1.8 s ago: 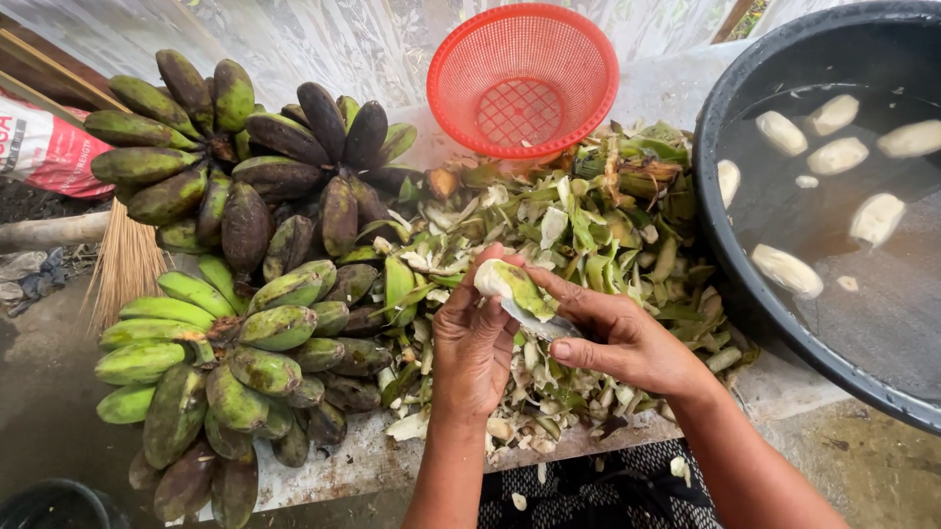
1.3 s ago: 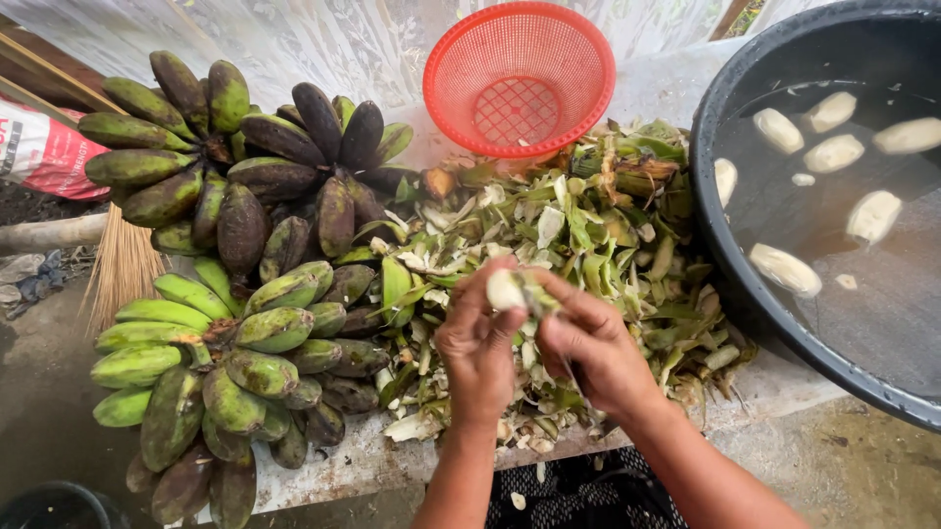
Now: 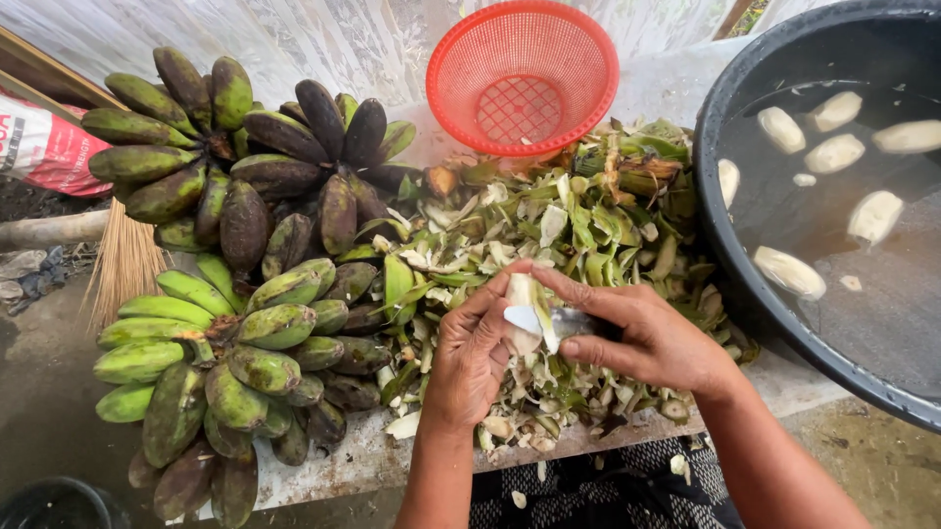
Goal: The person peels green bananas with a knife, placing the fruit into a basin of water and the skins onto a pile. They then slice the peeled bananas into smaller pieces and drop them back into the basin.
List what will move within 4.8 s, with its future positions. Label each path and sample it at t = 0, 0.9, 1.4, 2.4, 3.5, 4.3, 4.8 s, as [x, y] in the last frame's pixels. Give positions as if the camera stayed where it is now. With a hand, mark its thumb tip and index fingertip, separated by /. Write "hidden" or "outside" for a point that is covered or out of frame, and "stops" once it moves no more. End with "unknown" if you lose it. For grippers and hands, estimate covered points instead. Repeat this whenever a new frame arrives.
steel knife: [556, 322] [557, 315] [622, 326] [548, 339] [540, 338] [531, 334] [545, 343]
pale, mostly peeled banana: [526, 307] [521, 298] [521, 293] [512, 292] [511, 296] [511, 297] [516, 307]
left hand: [494, 306]/[525, 282] [531, 327]/[522, 274] [503, 307]/[509, 276] [483, 283]/[523, 257] [483, 284]/[521, 262] [480, 287]/[508, 259] [486, 298]/[518, 270]
right hand: [567, 353]/[543, 272] [557, 345]/[546, 267] [615, 282]/[569, 254] [547, 366]/[530, 288] [544, 365]/[526, 292] [544, 362]/[525, 305] [550, 368]/[536, 292]

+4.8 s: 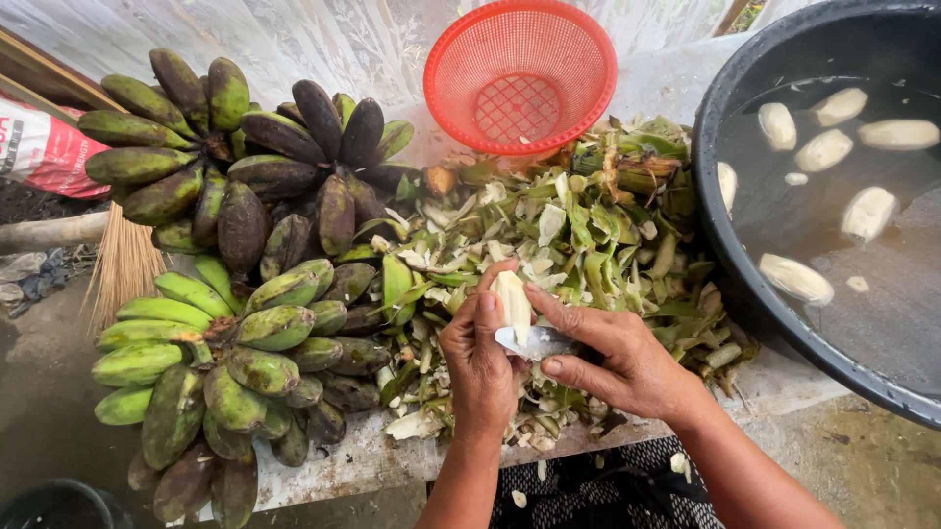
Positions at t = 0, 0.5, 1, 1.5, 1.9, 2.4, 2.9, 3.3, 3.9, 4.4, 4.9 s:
steel knife: [541, 342] [625, 305] [554, 304] [550, 333] [546, 338] [616, 330] [572, 279] [540, 284] [539, 272] [533, 291] [549, 273]
pale, mostly peeled banana: [512, 306] [513, 307] [527, 318] [521, 315] [518, 313] [508, 313] [506, 291] stops
left hand: [482, 297]/[514, 269] [478, 290]/[523, 265] [496, 299]/[540, 274] [489, 304]/[529, 292] [480, 306]/[523, 293] [466, 288]/[514, 284] [478, 268]/[509, 235] [496, 260]/[523, 238] [497, 262]/[523, 240] [495, 263]/[519, 240] [488, 262]/[518, 248]
right hand: [546, 367]/[532, 291] [615, 283]/[568, 235] [566, 323]/[544, 272] [553, 360]/[539, 291] [552, 366]/[539, 289] [616, 281]/[566, 253] [584, 288]/[585, 304] [549, 301]/[571, 303] [553, 288]/[575, 295] [550, 304]/[566, 311] [562, 291]/[580, 308]

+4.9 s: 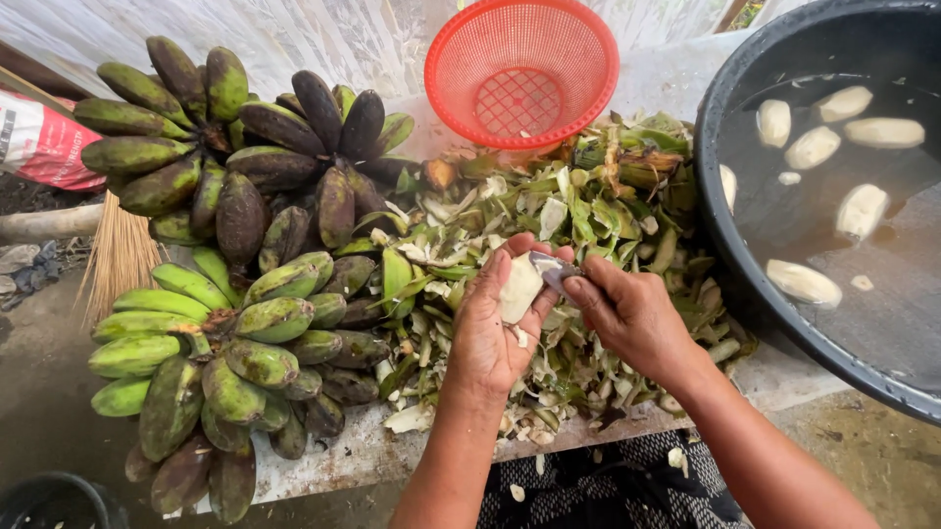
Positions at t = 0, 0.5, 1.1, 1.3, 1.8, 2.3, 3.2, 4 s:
steel knife: [556, 269] [543, 303] [545, 282] [537, 298] [535, 293] [540, 295] [537, 293] [556, 271]
pale, mostly peeled banana: [519, 287] [522, 284] [522, 295] [518, 291] [514, 290] [501, 295] [520, 287] [514, 291]
left hand: [495, 257]/[525, 243] [500, 253]/[528, 242] [499, 264]/[530, 248] [494, 259]/[528, 246] [480, 257]/[528, 252] [452, 268]/[513, 255] [492, 256]/[520, 249] [487, 258]/[520, 253]
right hand: [568, 287]/[586, 304] [550, 319]/[557, 313] [556, 304]/[560, 303] [547, 319]/[559, 313] [547, 308]/[563, 310] [555, 302]/[575, 307] [553, 306]/[570, 313] [565, 285]/[583, 302]

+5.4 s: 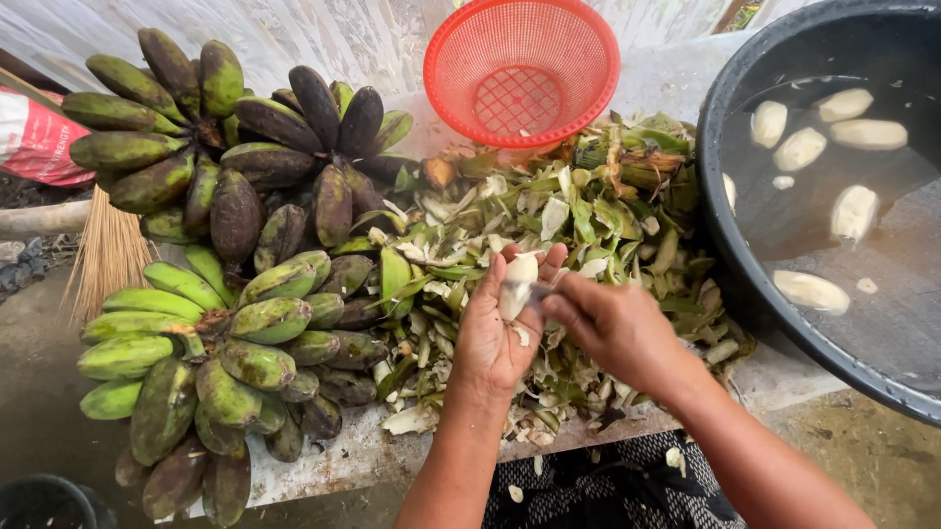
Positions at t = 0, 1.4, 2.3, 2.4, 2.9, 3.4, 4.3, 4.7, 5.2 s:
steel knife: [538, 291] [545, 293] [562, 271] [555, 273] [545, 296] [557, 308] [630, 367] [661, 392] [646, 349]
pale, mostly peeled banana: [518, 285] [526, 293] [524, 280] [527, 284] [524, 283] [519, 283] [615, 209] outside outside
green banana: [394, 279] [394, 279] [394, 279] [394, 279] [394, 279] [394, 279] [394, 279] [394, 279] [410, 264]
left hand: [492, 255]/[518, 250] [499, 261]/[522, 259] [491, 254]/[525, 240] [495, 255]/[525, 241] [493, 254]/[521, 240] [485, 258]/[505, 246] [625, 234]/[618, 203] [727, 170]/[728, 168] [420, 277]/[382, 236]
right hand: [548, 307]/[559, 306] [559, 305]/[584, 309] [573, 282]/[582, 305] [565, 287]/[580, 301] [556, 308]/[566, 301] [554, 321]/[575, 319] [627, 302]/[599, 295] [653, 303]/[615, 299] [665, 290]/[594, 281]

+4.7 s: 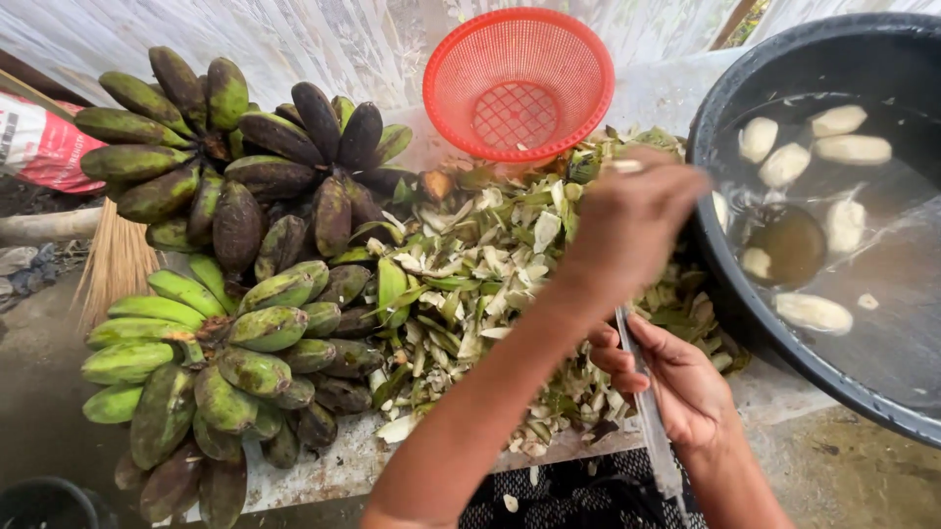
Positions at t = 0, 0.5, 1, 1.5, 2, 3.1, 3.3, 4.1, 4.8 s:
steel knife: [648, 404] [632, 361] [551, 308] [561, 317] [606, 311] [526, 339] [530, 345] [546, 316] [617, 279]
green banana: [391, 292] [401, 278] [514, 312] [532, 317] [571, 317] [514, 286] [527, 295] [542, 307] [489, 295]
left hand: [705, 187]/[706, 184] [413, 290]/[376, 249] [548, 330]/[530, 278] [561, 331]/[545, 285] [573, 339]/[565, 318] [478, 295]/[500, 283] [490, 300]/[518, 294] [517, 318]/[526, 294] [471, 290]/[470, 243]
right hand: [640, 316]/[603, 312] [650, 303]/[582, 294] [582, 350]/[568, 278] [586, 352]/[572, 288] [620, 307]/[593, 290] [537, 375]/[556, 274] [538, 375]/[557, 274] [565, 353]/[564, 287] [621, 285]/[615, 212]

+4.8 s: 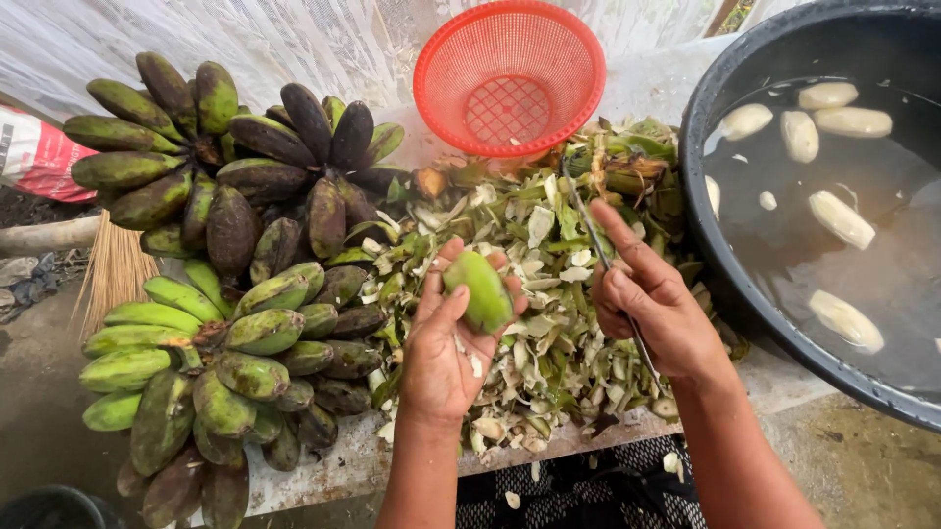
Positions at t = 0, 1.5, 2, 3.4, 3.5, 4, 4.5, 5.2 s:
steel knife: [610, 272] [517, 338] [534, 339] [531, 301] [530, 296] [593, 311] [508, 311] [510, 329]
green banana: [479, 291] [503, 291] [507, 292] [514, 278] [514, 279] [487, 298] [481, 271] [484, 281]
left hand: [462, 286]/[462, 238] [484, 292]/[493, 257] [489, 304]/[490, 257] [504, 306]/[501, 254] [510, 308]/[500, 258] [484, 314]/[480, 280] [458, 288]/[459, 233] [460, 296]/[457, 248]
right hand: [614, 278]/[608, 204] [540, 370]/[530, 301] [559, 372]/[547, 289] [549, 334]/[535, 266] [550, 326]/[535, 269] [600, 275]/[553, 268] [524, 346]/[519, 293] [519, 365]/[515, 271]

